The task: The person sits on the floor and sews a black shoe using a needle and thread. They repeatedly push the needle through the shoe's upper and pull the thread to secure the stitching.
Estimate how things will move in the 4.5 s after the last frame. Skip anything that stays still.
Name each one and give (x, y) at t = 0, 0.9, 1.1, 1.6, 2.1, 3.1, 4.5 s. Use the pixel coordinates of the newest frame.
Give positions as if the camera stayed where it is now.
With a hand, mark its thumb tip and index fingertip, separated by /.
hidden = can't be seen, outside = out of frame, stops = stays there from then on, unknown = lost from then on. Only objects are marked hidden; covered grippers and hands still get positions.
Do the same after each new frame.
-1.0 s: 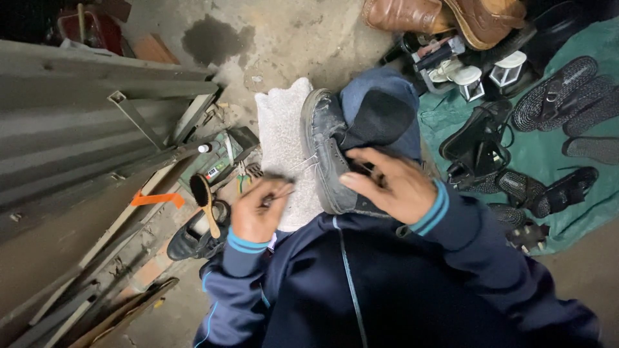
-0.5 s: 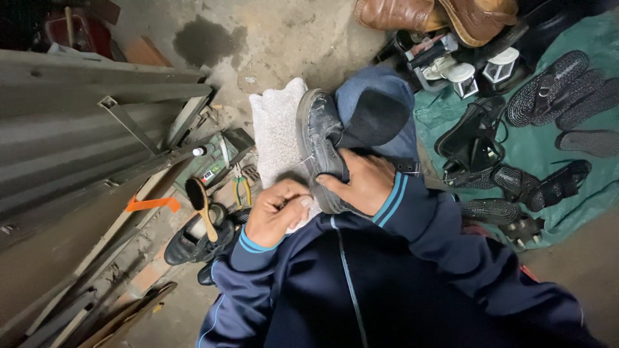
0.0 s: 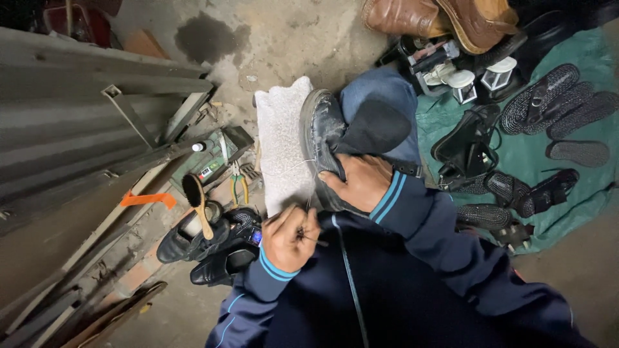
white thread: (312, 172) (313, 162) (312, 163) (313, 159) (307, 163) (312, 163) (308, 174)
sewing needle (awl): (309, 238) (290, 191) (296, 195) hidden hidden hidden (271, 222)
left hand: (311, 208)/(301, 236) (300, 170)/(292, 170) (310, 180)/(296, 185) (321, 180)/(298, 135) (287, 167)/(277, 174) (299, 171)/(295, 167) (288, 222)/(293, 221)
right hand: (323, 172)/(337, 159) (425, 168)/(436, 158) (378, 166)/(366, 158) (358, 168)/(360, 168) (371, 167)/(378, 178) (422, 175)/(434, 182) (364, 167)/(358, 161)

